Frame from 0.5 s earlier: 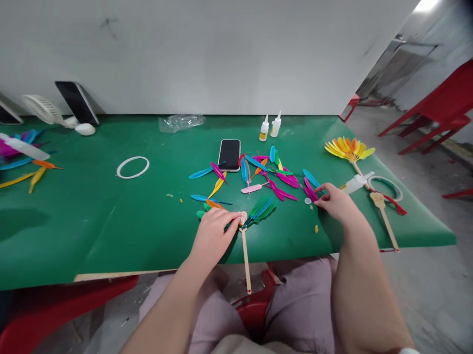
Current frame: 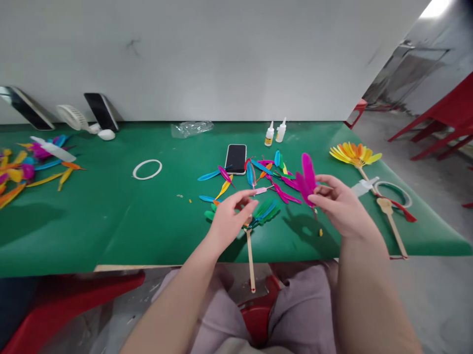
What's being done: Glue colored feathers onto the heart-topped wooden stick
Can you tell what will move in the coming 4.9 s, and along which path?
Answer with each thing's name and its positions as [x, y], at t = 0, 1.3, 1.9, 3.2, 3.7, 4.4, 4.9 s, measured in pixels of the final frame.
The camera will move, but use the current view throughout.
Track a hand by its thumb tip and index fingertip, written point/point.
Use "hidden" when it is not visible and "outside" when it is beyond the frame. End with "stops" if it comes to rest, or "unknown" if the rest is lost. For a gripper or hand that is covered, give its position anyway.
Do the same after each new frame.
magenta feather: [309, 177] [233, 202] [231, 210] [230, 209] [230, 209] [230, 209] [231, 205]
magenta feather: [302, 188] [232, 195] stops
left hand: [256, 203]/[257, 195] [230, 191]/[230, 186] [227, 198]/[228, 193] [225, 198]/[226, 185] [226, 199]/[226, 185] [226, 197]/[228, 187] [228, 193]/[229, 183]
right hand: [309, 195]/[312, 180] [241, 211]/[242, 222] [249, 217]/[241, 219] [252, 222]/[243, 224] [251, 223]/[243, 224] [250, 221]/[243, 222] [250, 210]/[253, 213]

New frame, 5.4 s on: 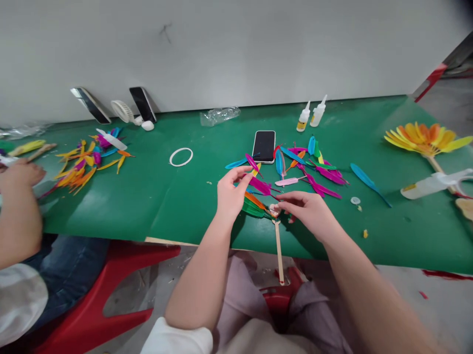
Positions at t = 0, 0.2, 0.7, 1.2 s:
large translucent glue bottle: [429, 185] [429, 185] [429, 185] [447, 175]
left hand: [251, 174]/[253, 168] [258, 178]/[253, 163] [272, 190]/[274, 187] [267, 188]/[271, 184]
right hand: [279, 203]/[275, 199] [286, 197]/[283, 197] [399, 177]/[429, 161] [406, 179]/[417, 182]

